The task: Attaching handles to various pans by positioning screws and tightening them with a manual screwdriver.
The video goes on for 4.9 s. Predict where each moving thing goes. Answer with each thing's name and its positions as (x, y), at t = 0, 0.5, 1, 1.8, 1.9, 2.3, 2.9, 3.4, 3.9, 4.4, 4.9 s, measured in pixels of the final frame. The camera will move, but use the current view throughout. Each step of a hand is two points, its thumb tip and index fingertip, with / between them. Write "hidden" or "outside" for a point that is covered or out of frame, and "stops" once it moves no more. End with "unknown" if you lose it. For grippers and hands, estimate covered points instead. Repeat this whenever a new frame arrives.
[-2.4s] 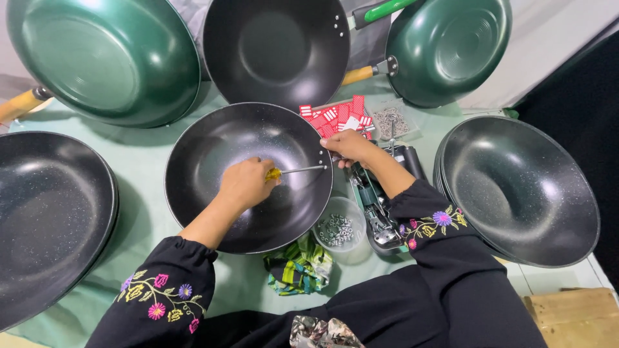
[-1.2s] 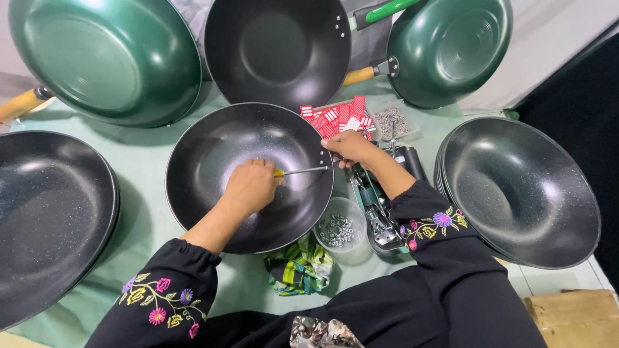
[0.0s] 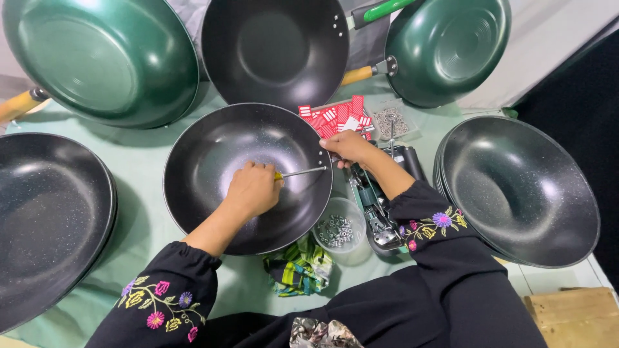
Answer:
left hand: (277, 185)/(270, 175) (268, 182)/(264, 169) (270, 182)/(268, 170) (275, 180)/(268, 170) (275, 181)/(267, 171) (276, 178)/(266, 168) (280, 178)/(268, 168) (273, 174)/(268, 164) stops

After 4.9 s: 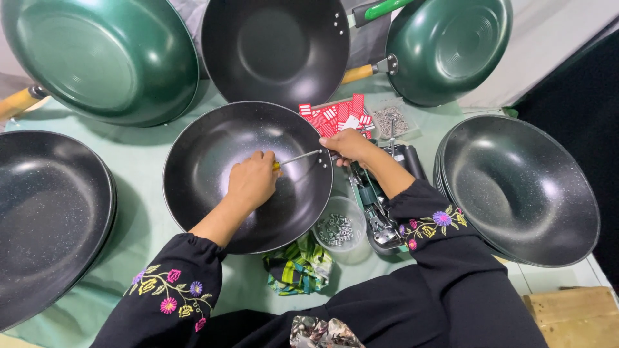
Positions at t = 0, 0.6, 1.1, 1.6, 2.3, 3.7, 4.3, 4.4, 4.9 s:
yellow-handled screwdriver: (280, 164) (281, 165) (280, 162) (280, 164) (285, 166) (396, 246) (402, 251) (403, 252) (416, 289)
black tubular pan handle: hidden hidden hidden hidden hidden (415, 197) (429, 208) stops
left hand: (273, 174)/(269, 162) (274, 175)/(270, 163) (278, 172)/(270, 159) (278, 172)/(269, 162) (278, 165)/(272, 160) (382, 209)/(373, 200) (390, 227)/(379, 214) (388, 227)/(377, 211) (379, 200)/(368, 185)
right hand: (324, 141)/(328, 146) (323, 141)/(328, 146) (323, 142)/(327, 147) (323, 142)/(327, 146) (323, 141)/(328, 145) (367, 191)/(371, 187) (374, 196)/(374, 196) (379, 187)/(378, 192) (421, 162)/(413, 163)

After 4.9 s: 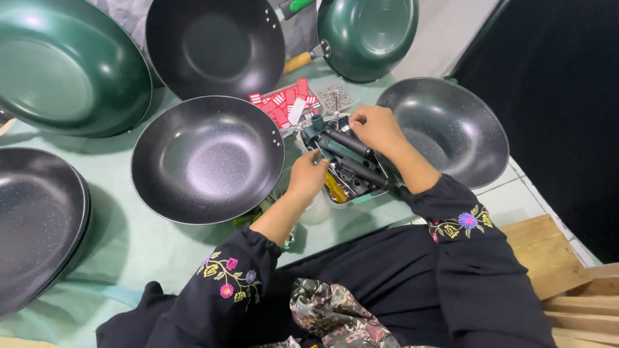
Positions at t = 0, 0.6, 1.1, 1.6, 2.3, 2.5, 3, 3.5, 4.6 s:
black tubular pan handle: (364, 172) (366, 169) (331, 136) (293, 148) (277, 126) (288, 128) (274, 128) (270, 147) (263, 156)
left hand: (326, 160)/(318, 151) (339, 180)/(335, 171) (319, 181)/(310, 166) (295, 169)/(298, 158) (274, 125)/(256, 90) (292, 130)/(283, 92) (271, 133)/(270, 107) (259, 169)/(266, 165) (257, 175)/(266, 175)
right hand: (356, 123)/(351, 125) (345, 163)/(344, 150) (327, 143)/(326, 130) (285, 155)/(284, 128) (286, 154)/(286, 131) (277, 151)/(279, 134) (275, 151)/(275, 128) (259, 150)/(265, 121) (249, 155)/(251, 126)

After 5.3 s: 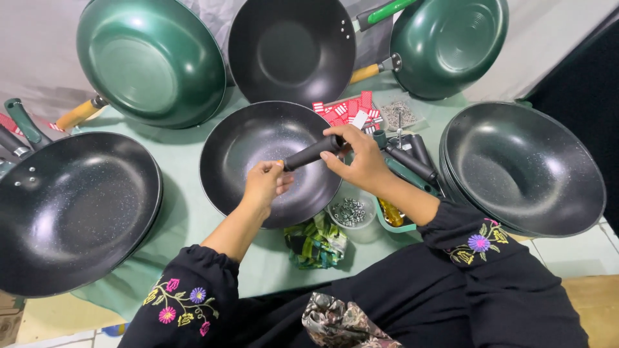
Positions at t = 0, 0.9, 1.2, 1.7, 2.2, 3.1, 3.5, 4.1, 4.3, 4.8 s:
black tubular pan handle: (312, 153) (313, 157) (322, 153) (390, 112) (387, 125) (376, 134) (375, 137) (377, 137) (378, 137) (371, 139)
left hand: (279, 163)/(279, 165) (288, 158)/(278, 128) (299, 158)/(295, 127) (308, 152)/(305, 132) (348, 148)/(348, 130) stops
right hand: (321, 152)/(324, 131) (315, 172)/(312, 151) (328, 168)/(322, 148) (378, 131)/(387, 109) (375, 137)/(385, 118) (375, 142)/(376, 128) (377, 144)/(372, 132) (376, 143)/(368, 132) (375, 141)/(367, 132) (367, 141)/(360, 132)

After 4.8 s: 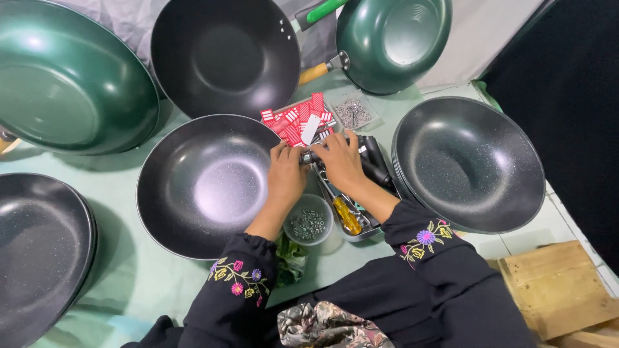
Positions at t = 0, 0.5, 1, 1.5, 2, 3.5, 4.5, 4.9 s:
right hand: (323, 156)/(314, 148) (332, 155)/(323, 145) (330, 159)/(319, 148) (329, 159)/(318, 151) (337, 158)/(326, 149) (330, 159)/(319, 152) (331, 158)/(318, 152) (341, 159)/(327, 152)

